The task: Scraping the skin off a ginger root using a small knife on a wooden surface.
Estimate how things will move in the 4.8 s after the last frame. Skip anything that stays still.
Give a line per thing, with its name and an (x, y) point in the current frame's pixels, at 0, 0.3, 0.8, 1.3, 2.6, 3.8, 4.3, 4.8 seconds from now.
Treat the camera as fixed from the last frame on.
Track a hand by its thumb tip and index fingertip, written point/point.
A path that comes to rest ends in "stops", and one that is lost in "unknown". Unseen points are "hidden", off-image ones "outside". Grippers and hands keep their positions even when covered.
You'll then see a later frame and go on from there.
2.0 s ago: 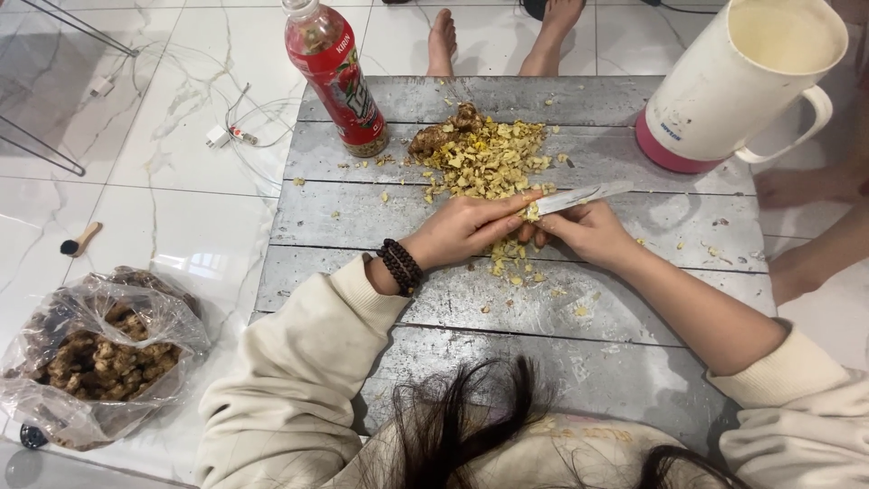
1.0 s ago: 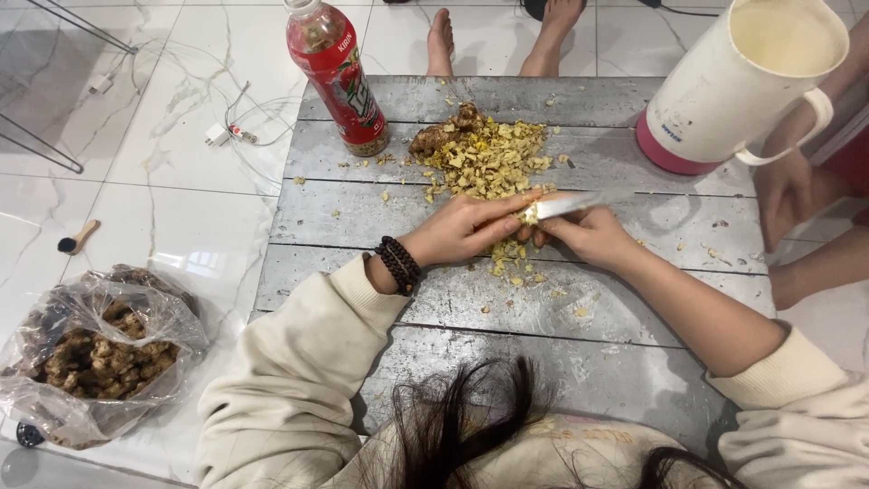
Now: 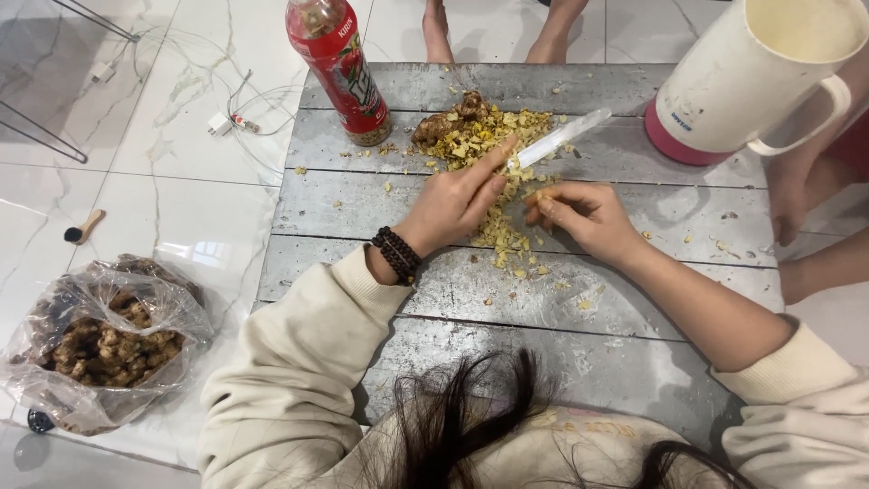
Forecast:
small knife with yellow handle: (546, 147) (547, 171) (548, 147) (547, 157) (543, 164) (522, 162) (530, 190) (537, 195)
left hand: (499, 181)/(515, 140) (504, 197)/(519, 152) (498, 185)/(510, 145) (498, 188)/(512, 147) (494, 193)/(513, 150) (494, 188)/(505, 144) (501, 202)/(508, 181) (498, 204)/(515, 177)
right hand: (542, 204)/(532, 204) (530, 206)/(535, 190) (544, 190)/(534, 173) (531, 205)/(523, 161) (533, 204)/(522, 180) (521, 222)/(507, 185) (527, 223)/(514, 198) (529, 233)/(511, 223)

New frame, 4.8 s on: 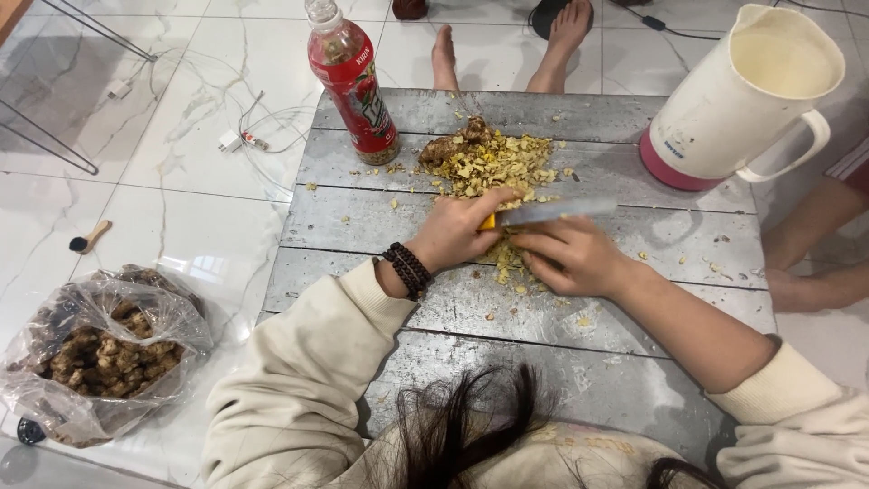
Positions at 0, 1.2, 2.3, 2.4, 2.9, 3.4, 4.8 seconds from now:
small knife with yellow handle: (539, 213) (527, 208) (452, 127) (461, 128) (463, 140) (478, 135) (489, 184)
large knobby ginger root: (449, 145) (449, 145) (451, 140) (456, 139) (476, 145) (478, 147) (524, 208)
left hand: (501, 221)/(519, 196) (494, 212)/(503, 195) (432, 153)/(427, 126) (428, 156)/(432, 127) (448, 160)/(446, 141) (466, 155)/(463, 132) (522, 211)/(514, 180)
right hand: (531, 250)/(513, 240) (528, 257)/(518, 246) (530, 226)/(521, 213) (530, 226)/(520, 212) (531, 230)/(521, 217) (533, 229)/(524, 221) (525, 243)/(536, 192)

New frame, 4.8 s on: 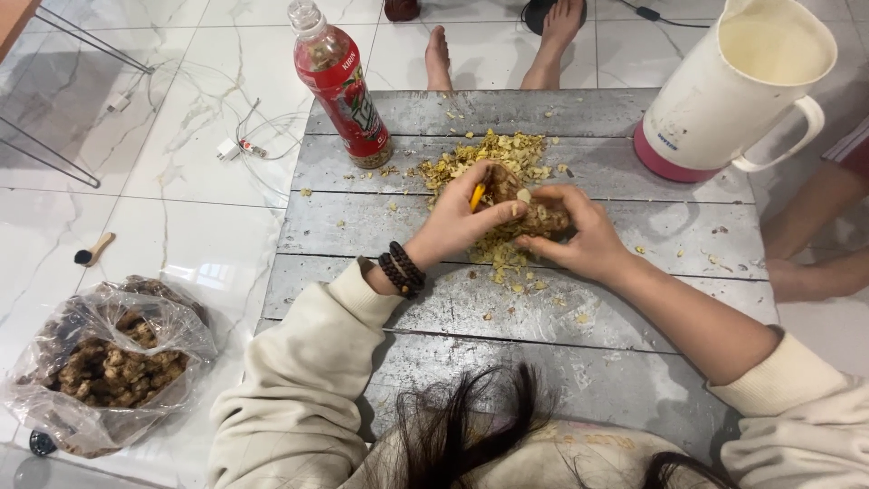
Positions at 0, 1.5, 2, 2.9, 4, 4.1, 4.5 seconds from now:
small knife with yellow handle: (483, 183) (489, 164) (465, 134) (546, 220) stops
large knobby ginger root: (519, 206) (516, 229) (476, 186) (437, 165) stops
left hand: (517, 209)/(509, 179) (526, 183)/(517, 199) (495, 157)/(486, 168) (509, 226)/(492, 218) (519, 240)/(538, 195) stops
right hand: (522, 242)/(532, 190) (521, 246)/(550, 232) (520, 239)/(541, 205) (520, 232)/(525, 198) (524, 246)/(523, 217) stops

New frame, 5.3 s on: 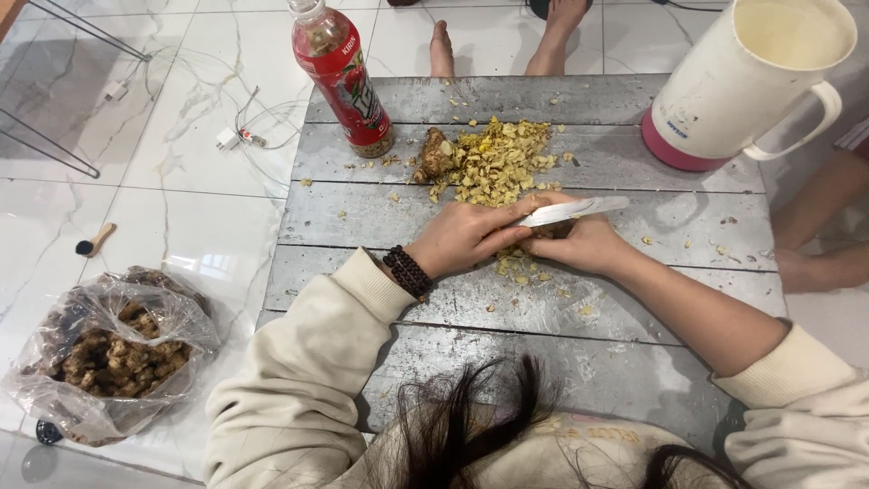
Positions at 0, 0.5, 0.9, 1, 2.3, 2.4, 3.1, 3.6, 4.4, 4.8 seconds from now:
smaller brown ginger chunk: (550, 225) (549, 218) (549, 224) (549, 216) (548, 229) (547, 220) (547, 224) (545, 208) (542, 216) (535, 223)
right hand: (528, 250)/(524, 223) (528, 245)/(517, 216) (528, 248)/(524, 217) (524, 245)/(523, 212) (523, 249)/(518, 224) (521, 248)/(514, 221) (530, 252)/(527, 194) (532, 236)/(532, 194) (527, 238)/(521, 208) (527, 258)/(513, 227)

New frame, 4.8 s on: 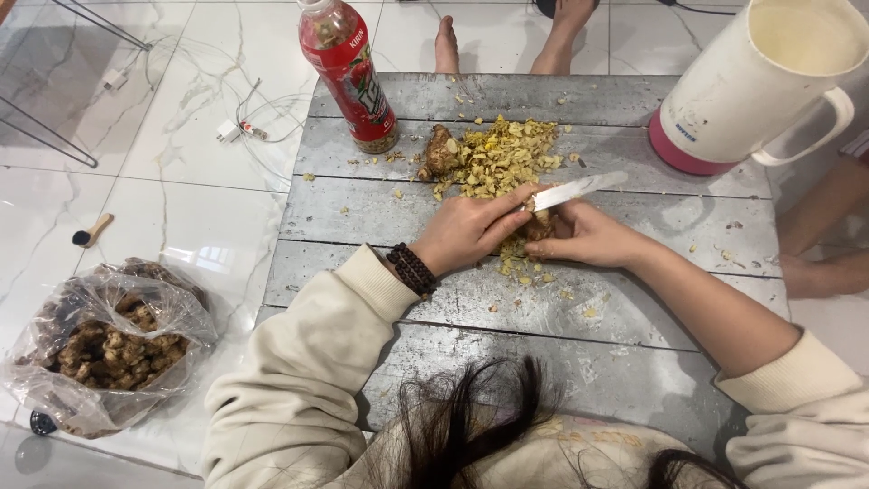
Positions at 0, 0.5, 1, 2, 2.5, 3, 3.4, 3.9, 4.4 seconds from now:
small knife with yellow handle: (561, 194) (561, 205) (560, 212) (561, 229) (565, 233) (561, 238) (560, 213) (559, 207) (555, 207)
left hand: (520, 216)/(535, 182) (526, 223)/(543, 185) (525, 228)/(543, 185) (525, 239)/(543, 192) (528, 239)/(544, 190) (530, 244)/(545, 190) (524, 226)/(540, 185) stops
right hand: (530, 257)/(517, 225) (527, 251)/(524, 211) (526, 254)/(521, 216) (523, 249)/(518, 210) stops

